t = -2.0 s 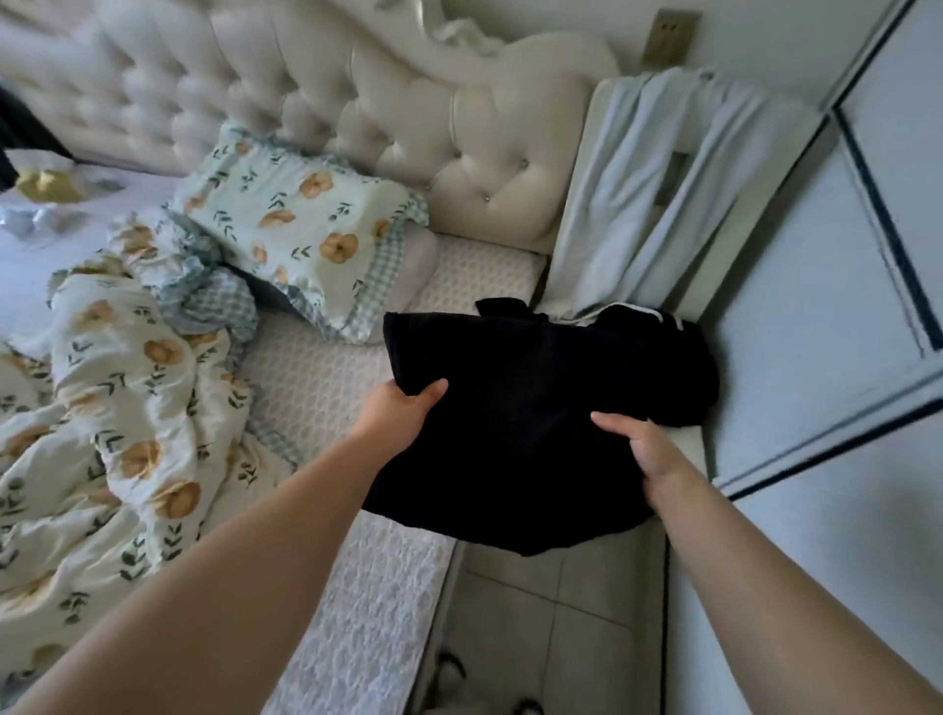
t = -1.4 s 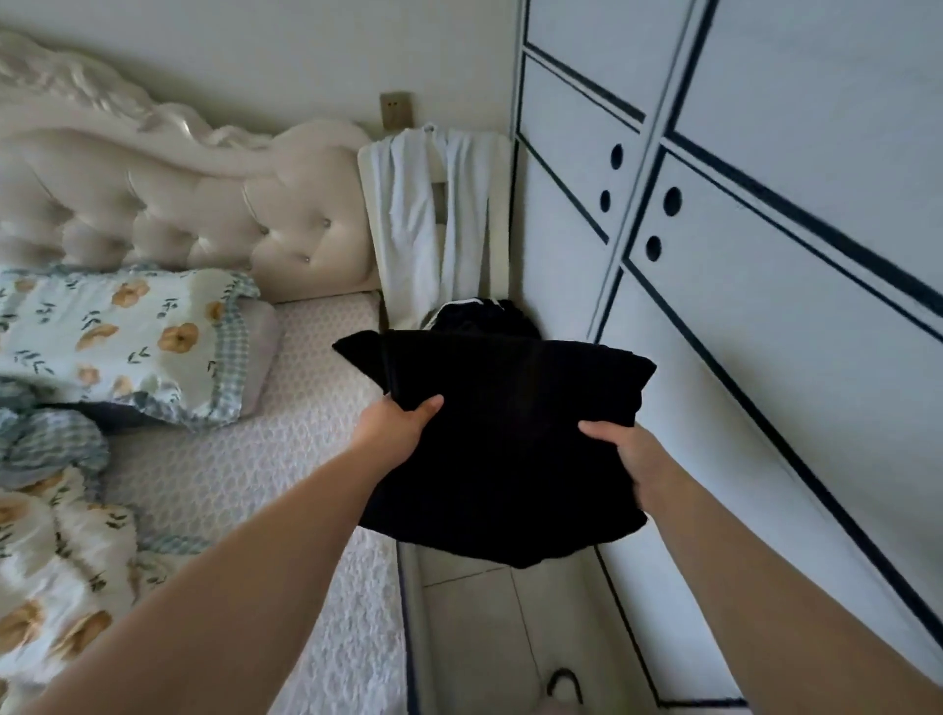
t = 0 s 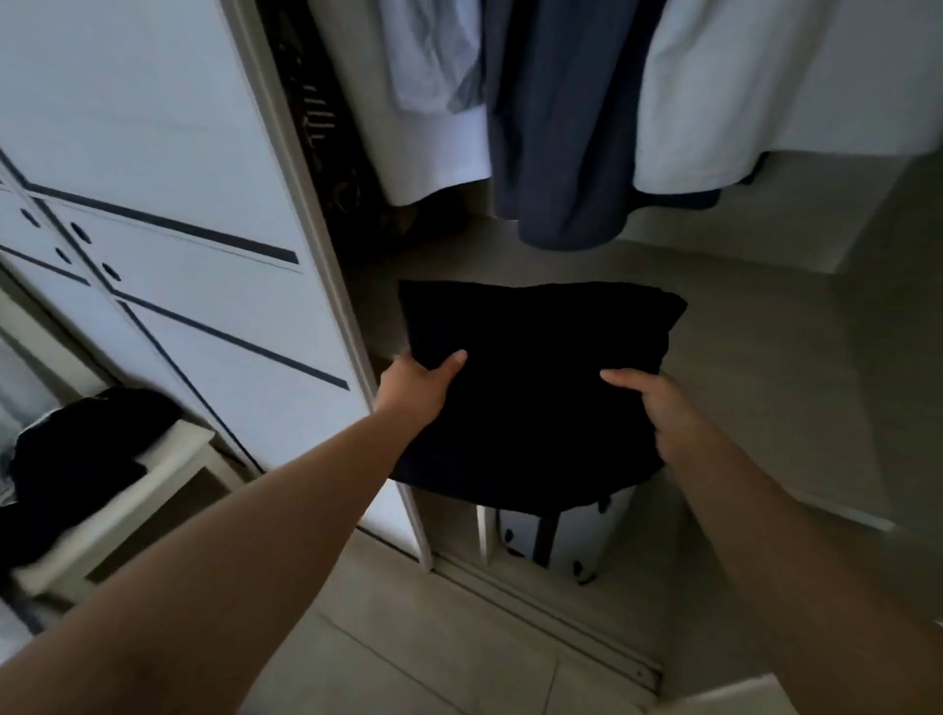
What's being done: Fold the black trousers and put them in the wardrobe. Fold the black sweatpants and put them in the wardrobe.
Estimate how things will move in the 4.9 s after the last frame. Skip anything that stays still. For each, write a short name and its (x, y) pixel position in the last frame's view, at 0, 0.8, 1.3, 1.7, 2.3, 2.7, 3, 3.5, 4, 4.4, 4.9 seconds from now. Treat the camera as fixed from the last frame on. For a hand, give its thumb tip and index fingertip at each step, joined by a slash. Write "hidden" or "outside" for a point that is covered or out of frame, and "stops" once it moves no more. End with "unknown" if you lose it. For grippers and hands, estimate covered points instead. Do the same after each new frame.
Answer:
folded black trousers: (530, 392) (688, 373) (699, 365) (717, 331) (739, 288) (749, 277) (748, 276) (743, 284) (743, 284) hidden hidden
left hand: (462, 347)/(435, 361) (610, 316)/(583, 334) (665, 450)/(674, 374) (685, 404)/(694, 344) (699, 319)/(701, 290) (710, 316)/(710, 284) (703, 321)/(705, 290) (645, 356)/(641, 326) (474, 476)/(466, 431) (203, 542)/(174, 492) (13, 522)/outside
right hand: (597, 374)/(588, 364) (755, 360)/(766, 353) (710, 393)/(709, 365) (701, 380)/(725, 345) (735, 330)/(763, 305) (747, 317)/(771, 294) (749, 322)/(774, 302) (679, 363)/(688, 335) (499, 462)/(487, 430) (279, 512)/(262, 483) (84, 490)/(74, 464)

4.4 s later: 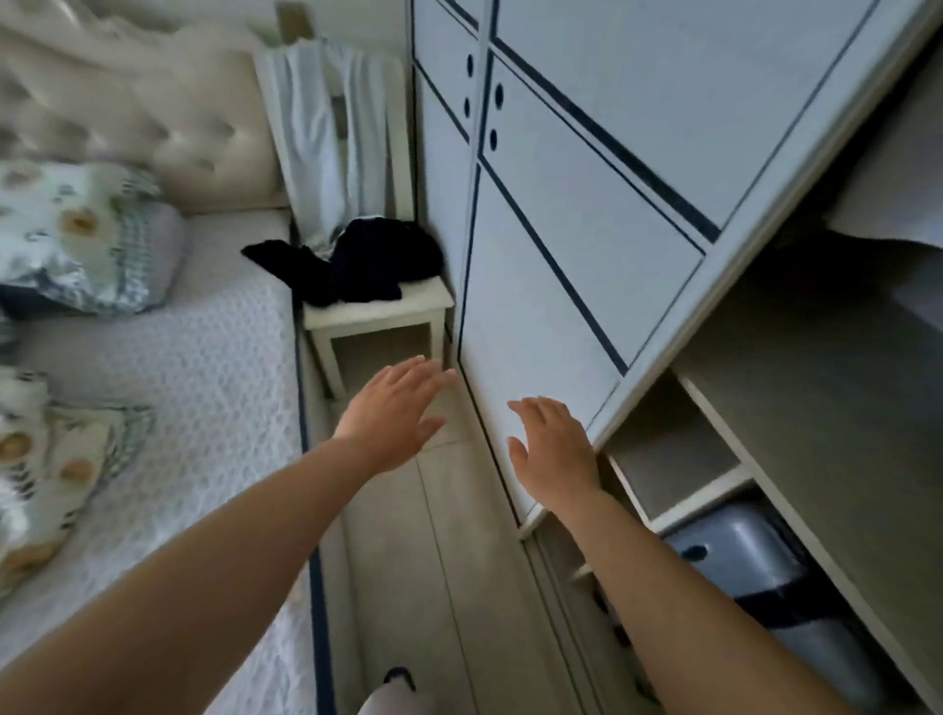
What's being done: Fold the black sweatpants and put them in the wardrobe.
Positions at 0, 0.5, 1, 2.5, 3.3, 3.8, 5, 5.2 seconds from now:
black sweatpants with white drawstring: (361, 262) (361, 262) (361, 262) (361, 262) (372, 242) (372, 262) (372, 252) (364, 256)
left hand: (448, 411)/(453, 357) (350, 295)/(344, 251) (315, 220)/(304, 187) (357, 214)/(352, 212) (370, 215)/(370, 218) (376, 231)/(373, 239) (360, 217)/(371, 218) (353, 210)/(368, 210)
right hand: (508, 433)/(507, 398) (393, 303)/(396, 278) (349, 228)/(352, 218) (388, 219)/(386, 214) (374, 204)/(381, 211) (383, 241)/(391, 244) (383, 214)/(370, 209) (373, 230)/(361, 229)

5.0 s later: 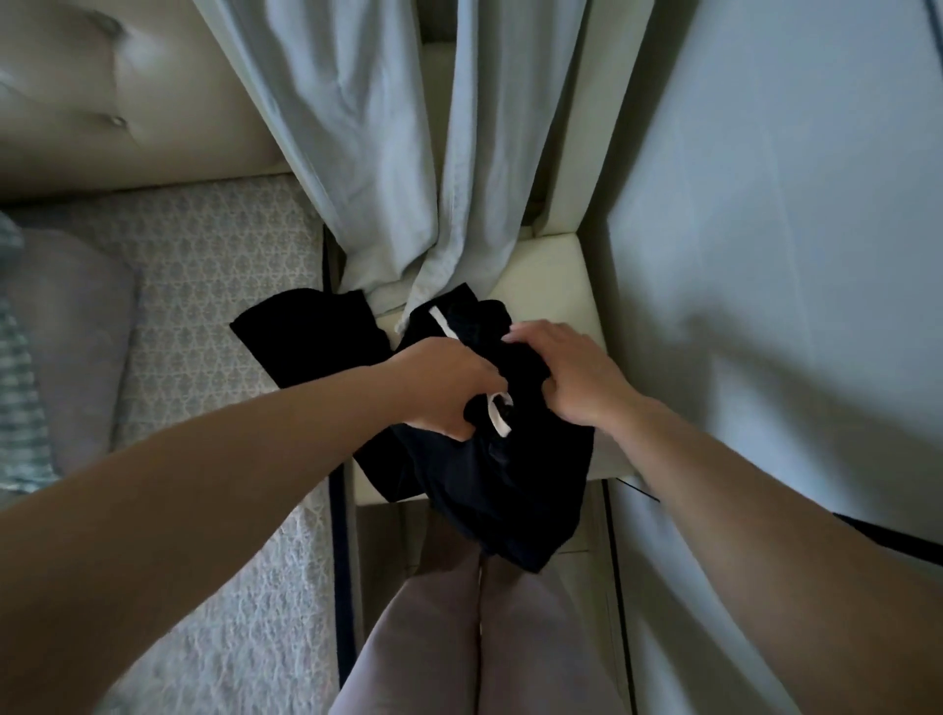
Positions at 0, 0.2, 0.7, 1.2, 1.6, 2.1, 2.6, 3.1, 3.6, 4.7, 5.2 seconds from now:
black sweatpants with white drawstring: (494, 435) (476, 451) (464, 427) (445, 419) (350, 320) (334, 317) (347, 366) (408, 410) (421, 387) (402, 369) (404, 375)
left hand: (477, 423)/(505, 393) (462, 458)/(502, 431) (358, 445)/(357, 389) (185, 330)/(183, 318) outside outside (138, 225)/(176, 233) (433, 420)/(392, 303) (463, 372)/(423, 300) (474, 514)/(457, 447) (393, 419)/(396, 405)
right hand: (538, 374)/(504, 338) (504, 406)/(474, 378) (571, 333)/(556, 313) (656, 322)/(636, 295) outside outside outside outside outside outside outside

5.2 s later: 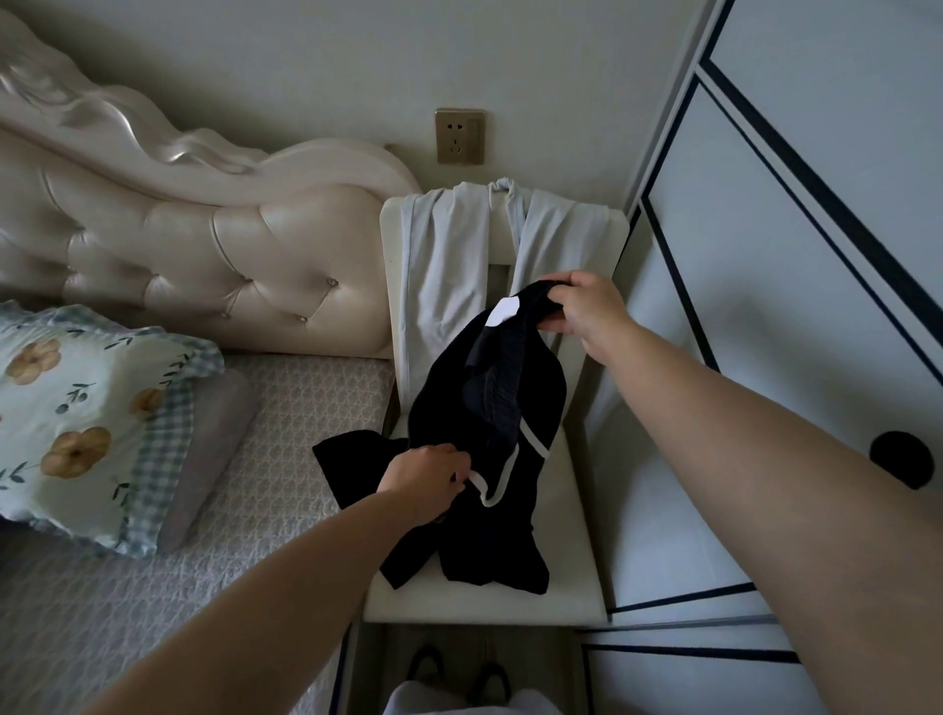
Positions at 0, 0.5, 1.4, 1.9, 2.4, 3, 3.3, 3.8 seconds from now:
black sweatpants with white drawstring: (474, 450) (474, 460) (467, 463) (472, 467) (491, 460) (468, 462) (458, 441) (449, 416)
left hand: (462, 475)/(462, 472) (466, 488)/(467, 489) (385, 473)/(381, 454) (422, 449)/(431, 445) (476, 529)/(486, 480) (361, 415)/(335, 394) (331, 348)/(306, 337) (294, 268)/(276, 263)
right hand: (547, 297)/(535, 287) (526, 317)/(503, 312) (564, 311)/(543, 305) (558, 308)/(538, 303) (558, 305)/(537, 301) (620, 328)/(595, 327) (598, 327)/(609, 315) (617, 271)/(600, 266)

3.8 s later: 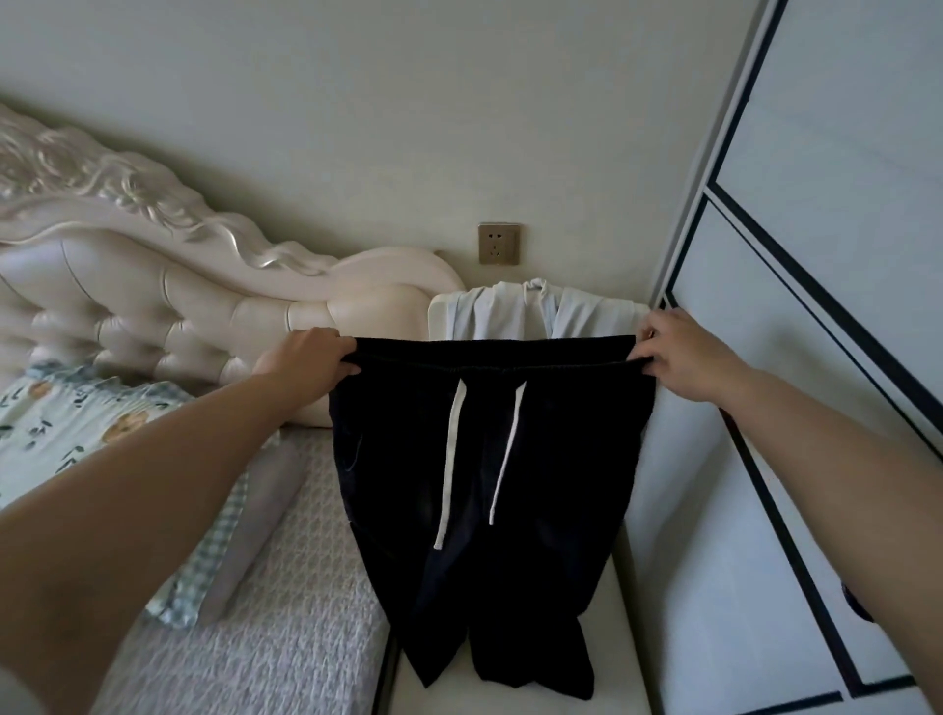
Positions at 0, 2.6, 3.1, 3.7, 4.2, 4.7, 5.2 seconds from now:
black sweatpants with white drawstring: (486, 494) (507, 378) (514, 360) (544, 386) (510, 393) (501, 396) (504, 408)
left hand: (358, 358)/(344, 353) (282, 162)/(276, 162) (348, 105)/(393, 121) (537, 139)/(563, 144) (495, 155)/(504, 182) (472, 171)/(470, 201) (463, 186)/(469, 208)
right hand: (641, 362)/(625, 358) (728, 112)/(733, 98) (652, 85)/(620, 81) (546, 121)/(535, 111) (570, 232)/(577, 248) (630, 224)/(638, 238) (635, 248)/(640, 251)

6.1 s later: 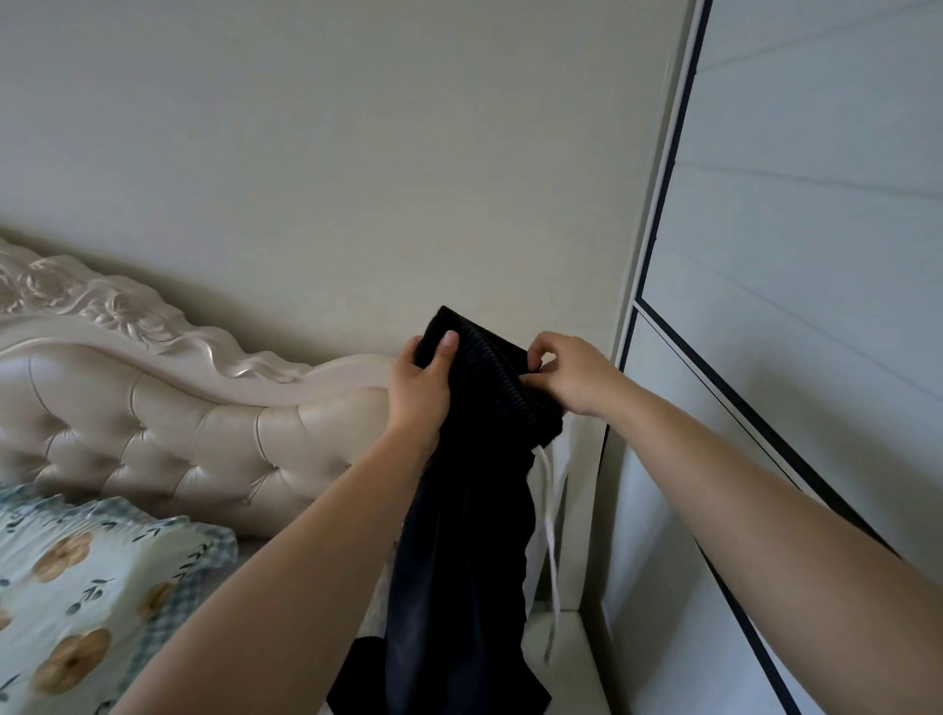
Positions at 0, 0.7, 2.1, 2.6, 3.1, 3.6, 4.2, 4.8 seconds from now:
black sweatpants with white drawstring: (464, 531) (448, 533) (457, 546) (471, 562) (470, 558) (479, 575) (475, 578) (471, 588)
left hand: (449, 327)/(455, 341) (393, 318)/(413, 329) (437, 401)/(434, 358) (412, 456)/(378, 441) (421, 402)/(422, 387) (475, 436)/(455, 423) (472, 435)/(462, 416) (470, 428)/(460, 416)
right hand: (517, 378)/(529, 374) (518, 397)/(522, 370) (558, 385)/(561, 386) (576, 429)/(559, 412) (578, 395)/(560, 381) (559, 401)/(563, 395) (517, 396)/(537, 426) (539, 440)/(540, 420)

